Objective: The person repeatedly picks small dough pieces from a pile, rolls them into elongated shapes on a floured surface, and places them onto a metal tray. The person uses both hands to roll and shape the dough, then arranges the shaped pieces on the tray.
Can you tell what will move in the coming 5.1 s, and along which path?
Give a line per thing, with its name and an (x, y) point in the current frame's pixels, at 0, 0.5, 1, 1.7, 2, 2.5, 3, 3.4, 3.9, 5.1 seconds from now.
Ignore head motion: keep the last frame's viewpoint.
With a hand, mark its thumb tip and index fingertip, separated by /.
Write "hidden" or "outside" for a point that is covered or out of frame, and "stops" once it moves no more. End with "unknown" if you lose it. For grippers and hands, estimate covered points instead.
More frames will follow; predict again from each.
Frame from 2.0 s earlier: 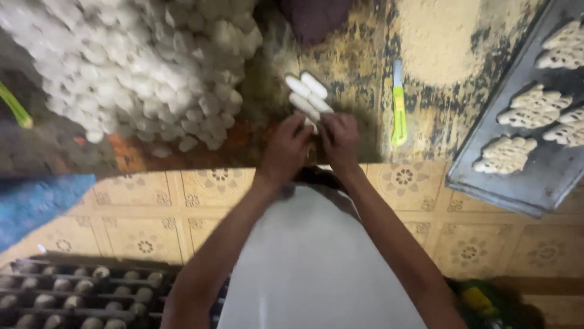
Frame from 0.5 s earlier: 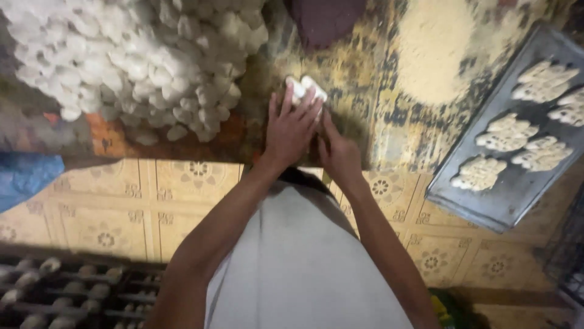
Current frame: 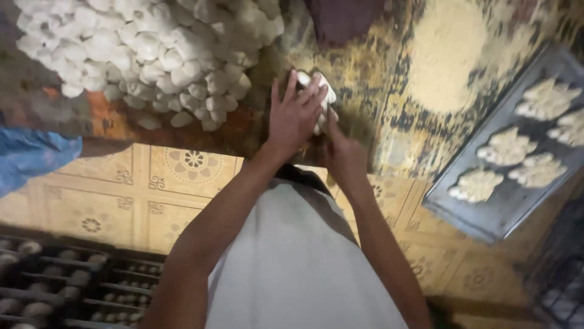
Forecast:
green utility knife: hidden hidden (329, 168) (322, 147) (317, 151) (314, 155) (368, 133) (383, 129) stops
cluster of joined dough rolls: (316, 96) (314, 96) (314, 98) (311, 99) (312, 96) (313, 100) (317, 104) (325, 104) (387, 107) (458, 66)
left hand: (323, 105)/(327, 86) (319, 105)/(323, 86) (314, 115)/(317, 97) (307, 110)/(308, 92) (304, 110)/(307, 91) (300, 97)/(302, 81) (302, 119)/(303, 90) (306, 115)/(331, 67) (394, 110)/(391, 66) (437, 52)/(445, 45)
right hand: (322, 138)/(327, 107) (321, 126)/(324, 97) (316, 161)/(317, 132) (307, 142)/(306, 108) (302, 138)/(303, 108) (304, 131)/(299, 101) (352, 145)/(359, 130) (316, 141)/(359, 92) (360, 142)/(386, 112) (456, 176)/(464, 168)

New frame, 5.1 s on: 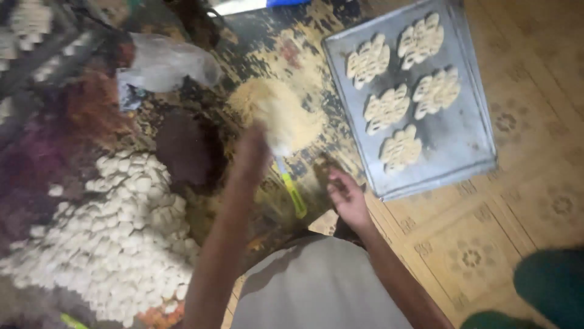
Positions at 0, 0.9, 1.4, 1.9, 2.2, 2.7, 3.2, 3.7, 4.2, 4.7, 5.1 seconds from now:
cluster of joined dough rolls: (273, 123) (460, 139) (454, 159) (401, 150) (298, 179) (59, 234) outside outside hidden hidden hidden
metal baking tray with pastries: (411, 99) (405, 103) (414, 108) (361, 90) (264, 128) (54, 207) (1, 174) (14, 136) outside hidden hidden
left hand: (248, 137)/(252, 126) (411, 183)/(391, 155) (370, 182)/(366, 182) (304, 216)/(307, 213) (190, 274)/(201, 267) (1, 323)/(29, 308) outside outside outside (68, 215)/(75, 205) (207, 226)/(208, 218)
right hand: (329, 187)/(332, 175) (478, 158)/(488, 143) unknown

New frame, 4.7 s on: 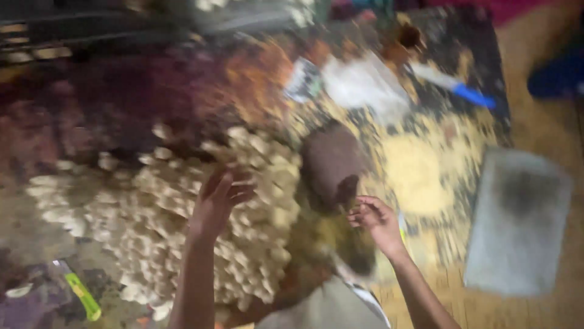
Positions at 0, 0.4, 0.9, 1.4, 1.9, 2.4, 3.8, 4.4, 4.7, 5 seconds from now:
green utility knife: (402, 228) (402, 240) (424, 257) (402, 254) (418, 235) stops
small white dough piece: hidden hidden hidden hidden (309, 239) (317, 263) (349, 254) (353, 259) stops
left hand: (229, 174)/(235, 166) (339, 250)/(333, 240) (382, 274)/(374, 264) (295, 232)/(290, 220) (317, 250)/(310, 238) (324, 274)/(318, 262) (356, 268)/(353, 260) (359, 273)/(355, 263) (360, 273)/(357, 263) (363, 277)/(360, 264)
right hand: (362, 205)/(357, 197) (397, 256)/(410, 239) (448, 218)/(466, 210) (414, 260)/(419, 241) (365, 231)/(366, 221) (336, 212)/(343, 208) (357, 266)/(360, 264) (361, 275)/(362, 267) (363, 271)/(361, 265) (366, 273)/(366, 269)

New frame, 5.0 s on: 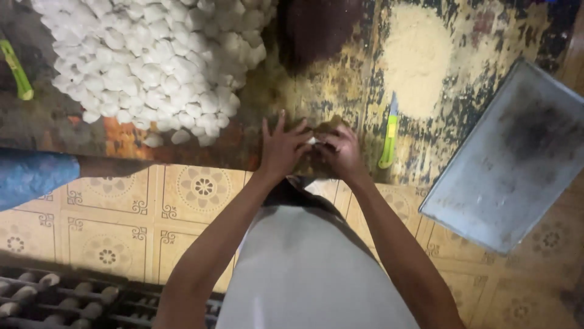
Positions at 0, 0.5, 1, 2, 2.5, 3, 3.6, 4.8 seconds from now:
small white dough piece: (312, 141) (304, 135) (294, 95) stops
small white dough piece: hidden hidden hidden (304, 125) (298, 129) (304, 134) (305, 134) (304, 90)
left hand: (310, 140)/(312, 127) (303, 140)/(302, 122) outside (304, 130)/(306, 121) (300, 135)/(300, 118) (299, 138)/(297, 125) (304, 142)/(302, 131) (286, 142)/(284, 121)
right hand: (314, 141)/(316, 135) (308, 140)/(309, 133) (310, 80)/(308, 66) (307, 143)/(306, 126) (303, 128)/(304, 123) (302, 140)/(303, 131) (305, 143)/(305, 133) (305, 96)/(308, 92)

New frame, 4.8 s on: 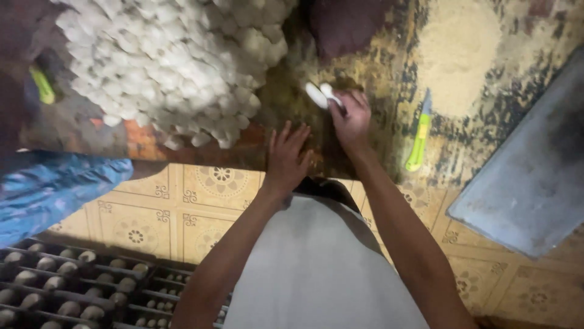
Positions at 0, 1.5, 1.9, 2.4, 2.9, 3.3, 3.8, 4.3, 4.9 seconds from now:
small white dough piece: hidden (327, 134) (330, 134) (333, 133) (330, 143) (335, 145) (325, 144) (322, 116) (322, 116)
left hand: (310, 150)/(308, 128) (331, 144)/(329, 137) (324, 141)/(326, 134) (321, 154)/(322, 136) (324, 158)/(320, 148) (332, 154)/(329, 138) (315, 163)/(311, 143) (268, 75)/(269, 49) (308, 150)/(302, 136)
right hand: (332, 102)/(335, 99) (333, 153)/(327, 138) (330, 139)/(330, 133) (332, 147)/(337, 144) (333, 156)/(335, 149) (333, 154)/(332, 146) (331, 153)/(333, 150) (347, 115)/(351, 108) (364, 54)/(371, 55)

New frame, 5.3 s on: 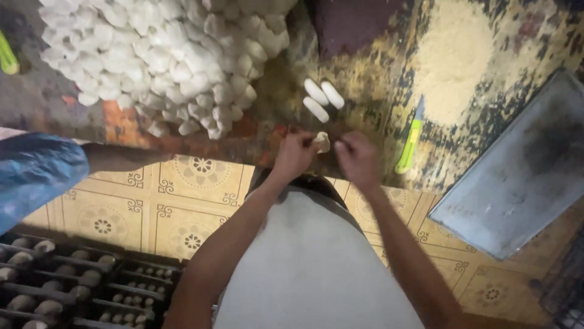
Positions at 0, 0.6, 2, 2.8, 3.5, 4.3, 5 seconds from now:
small white dough piece: (321, 142) hidden (321, 144) (314, 154) (332, 116) stops
left hand: (322, 145)/(320, 138) (311, 153)/(316, 157) (311, 155)/(313, 139) (314, 164)/(312, 152) (295, 92)/(296, 81) outside (319, 151)/(317, 139)
right hand: (332, 142)/(336, 136) (320, 147)/(320, 142) (317, 153)/(320, 144) (317, 164)/(317, 154) (341, 126)/(348, 121) (356, 63)/(361, 47) (339, 111)/(343, 105)

